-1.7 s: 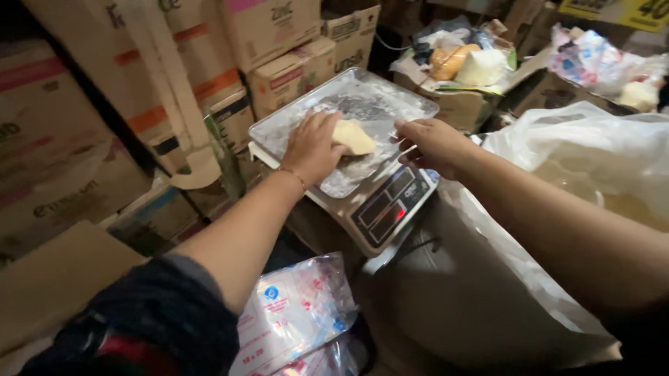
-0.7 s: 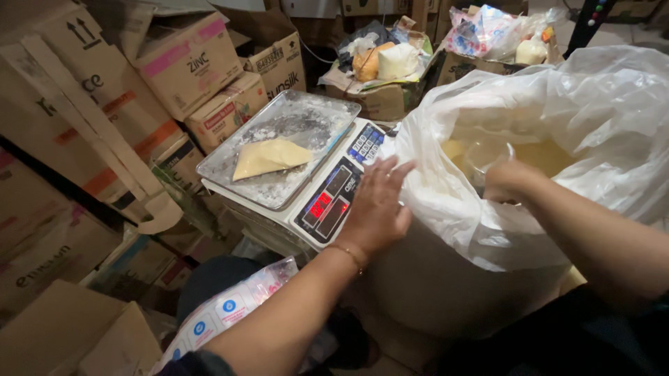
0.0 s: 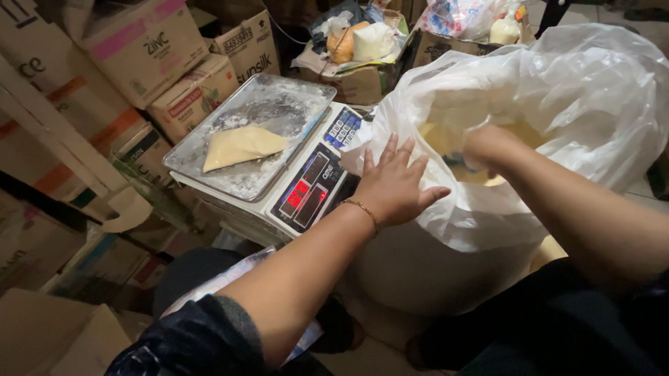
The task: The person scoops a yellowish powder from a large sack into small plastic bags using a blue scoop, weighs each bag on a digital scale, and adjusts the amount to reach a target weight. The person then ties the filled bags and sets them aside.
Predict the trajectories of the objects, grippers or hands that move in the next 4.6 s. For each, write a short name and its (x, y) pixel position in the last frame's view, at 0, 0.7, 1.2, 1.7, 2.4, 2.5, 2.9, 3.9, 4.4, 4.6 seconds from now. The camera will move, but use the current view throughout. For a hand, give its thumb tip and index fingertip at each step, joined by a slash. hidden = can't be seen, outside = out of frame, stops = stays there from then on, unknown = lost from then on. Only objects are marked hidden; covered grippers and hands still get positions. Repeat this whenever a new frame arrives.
blue plastic scoop: (454, 160) (474, 144) (398, 81) (288, 122) (283, 134) (287, 131) (302, 130) (474, 130) (367, 105) (321, 116)
left hand: (447, 191)/(424, 156) (450, 169)/(467, 104) (232, 160)/(218, 126) (227, 161)/(218, 136) (227, 162)/(219, 140) (228, 163)/(219, 138) (230, 165)/(218, 137) (240, 159)/(223, 117) (221, 175)/(196, 136) (222, 176)/(195, 137)
right hand: (475, 164)/(479, 164) (502, 134)/(515, 134) (470, 86)/(461, 97) (338, 104)/(340, 110) (331, 142)/(326, 150) (338, 144)/(332, 148) (354, 147)/(346, 150) (510, 146)/(511, 135) (432, 109)/(424, 120) (374, 109)/(371, 123)

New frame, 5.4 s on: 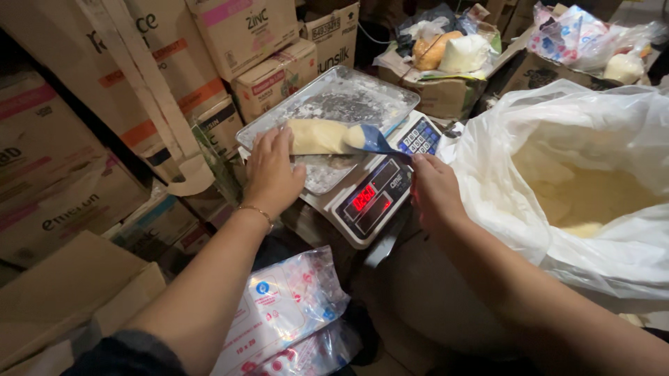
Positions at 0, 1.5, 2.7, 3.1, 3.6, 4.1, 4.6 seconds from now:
blue plastic scoop: (378, 143) (608, 162) (574, 224) (557, 214) (537, 203) (558, 187) (535, 202)
left hand: (301, 165)/(288, 128) (326, 167)/(313, 119) (301, 177)/(283, 132) (327, 179)/(314, 134) (324, 179)/(313, 133) (320, 180)/(307, 135) (313, 182)/(299, 137)
right hand: (418, 156)/(410, 168) outside/(663, 200) (564, 173)/(557, 169) (527, 219)/(519, 212) (552, 218)/(553, 216) (593, 206)/(590, 222) (547, 210)/(551, 219)

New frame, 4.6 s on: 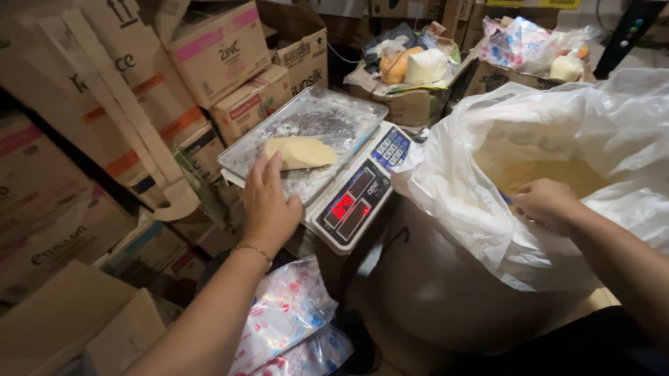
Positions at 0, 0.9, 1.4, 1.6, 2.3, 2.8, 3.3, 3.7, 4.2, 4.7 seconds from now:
small clear bag of yellow powder: (299, 153) (299, 153) (299, 153) (299, 153) (299, 153) (299, 153) (299, 153) (299, 153) (299, 153) (315, 151)
blue plastic scoop: (506, 196) (424, 129) (353, 137) (374, 130) (520, 187) (505, 194) (533, 164) (409, 140) (465, 126) (509, 193)
left hand: (294, 194)/(277, 154) (296, 193)/(275, 154) (288, 194)/(266, 156) (291, 193)/(270, 154) (434, 271)/(435, 218) (421, 273)/(421, 222) (428, 274)/(428, 224) (417, 275)/(414, 224) (391, 236)/(387, 198) (341, 118)/(342, 115)
right hand: (517, 202)/(522, 211) (467, 133)/(464, 141) (392, 126)/(398, 126) (415, 121)/(426, 117) (546, 187)/(551, 190) (521, 202)/(525, 210) (562, 176)/(554, 189) (448, 138)/(443, 149) (519, 135)/(514, 149) (482, 168)/(481, 164)

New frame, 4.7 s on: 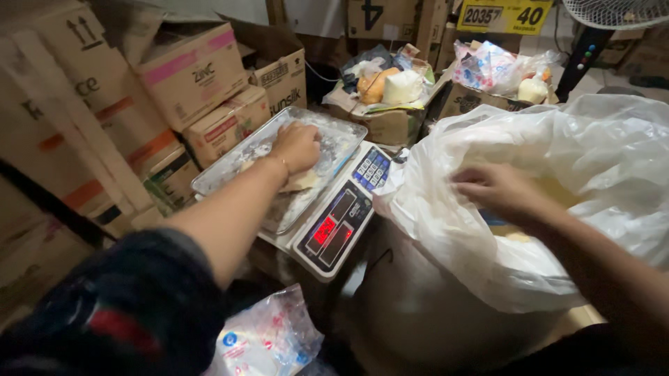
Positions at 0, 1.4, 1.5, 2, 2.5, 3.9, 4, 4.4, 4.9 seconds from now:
small clear bag of yellow powder: (293, 175) (330, 143) (368, 154) (485, 231) (449, 287) (524, 185) (530, 189) (523, 190) (512, 192)
left hand: (319, 142)/(320, 139) (295, 79)/(291, 74) (335, 107)/(332, 95) (531, 175)/(513, 172) (502, 264)/(506, 247) (533, 180)/(534, 194) (538, 185)/(538, 202) (561, 157)/(570, 167) (552, 164)/(555, 162)
right hand: (462, 190)/(460, 186) (344, 71)/(350, 71) (384, 79)/(391, 81) (514, 196)/(494, 177) (456, 234)/(468, 234) (500, 175)/(488, 177) (505, 180)/(483, 180) (501, 175)/(502, 161) (539, 124)/(519, 134)

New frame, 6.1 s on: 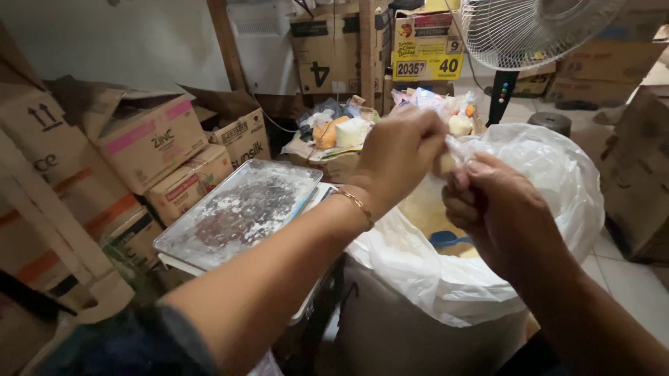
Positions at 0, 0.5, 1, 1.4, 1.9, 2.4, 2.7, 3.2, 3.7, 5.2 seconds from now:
small clear bag of yellow powder: (447, 162) (450, 228) (432, 268) (430, 284) (433, 285) (435, 284) (435, 286) (441, 289) (447, 279) (573, 245)
left hand: (448, 138)/(445, 136) (445, 166)/(443, 177) (428, 219)/(425, 219) (433, 233)/(433, 232) (444, 240)/(438, 236) (438, 251)/(440, 238) (439, 245)/(436, 231) (441, 242)/(442, 247) (442, 248)/(446, 253) (518, 246)/(513, 251)
right hand: (465, 169)/(466, 188) (461, 180)/(455, 173) (434, 218)/(439, 230) (435, 240)/(442, 239) (448, 248)/(448, 247) (441, 252)/(443, 247) (443, 250)/(446, 251) (447, 247)/(453, 250) (451, 231)/(459, 237) (598, 231)/(571, 227)

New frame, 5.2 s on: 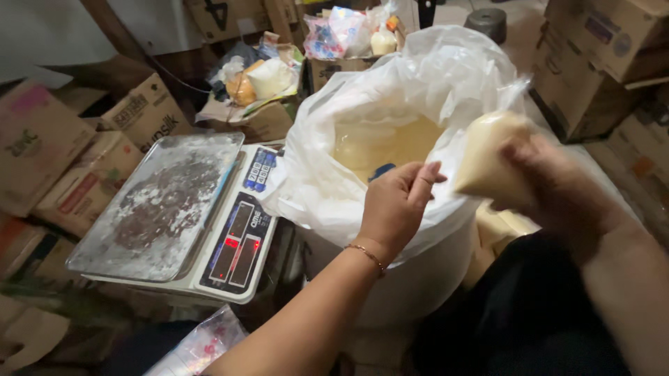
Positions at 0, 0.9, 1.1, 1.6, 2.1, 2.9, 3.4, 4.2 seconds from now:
small clear bag of yellow powder: (493, 157) (496, 225) (495, 233) hidden hidden hidden hidden hidden
printed pack of plastic bags: (201, 345) (201, 345) (201, 345) (201, 345) (201, 345) outside outside outside
left hand: (438, 172)/(437, 177) (435, 234)/(422, 183) (433, 235)/(421, 184) (417, 235)/(403, 181) (233, 245)/(192, 202) (114, 320)/(56, 297) (111, 326)/(52, 305) (120, 326)/(75, 295)
right hand: (513, 137)/(492, 136) (496, 202)/(497, 212) (504, 221)/(498, 218) (523, 168)/(521, 156) (331, 162)/(319, 147) (222, 355)/(212, 358) (215, 374)/(216, 374) outside

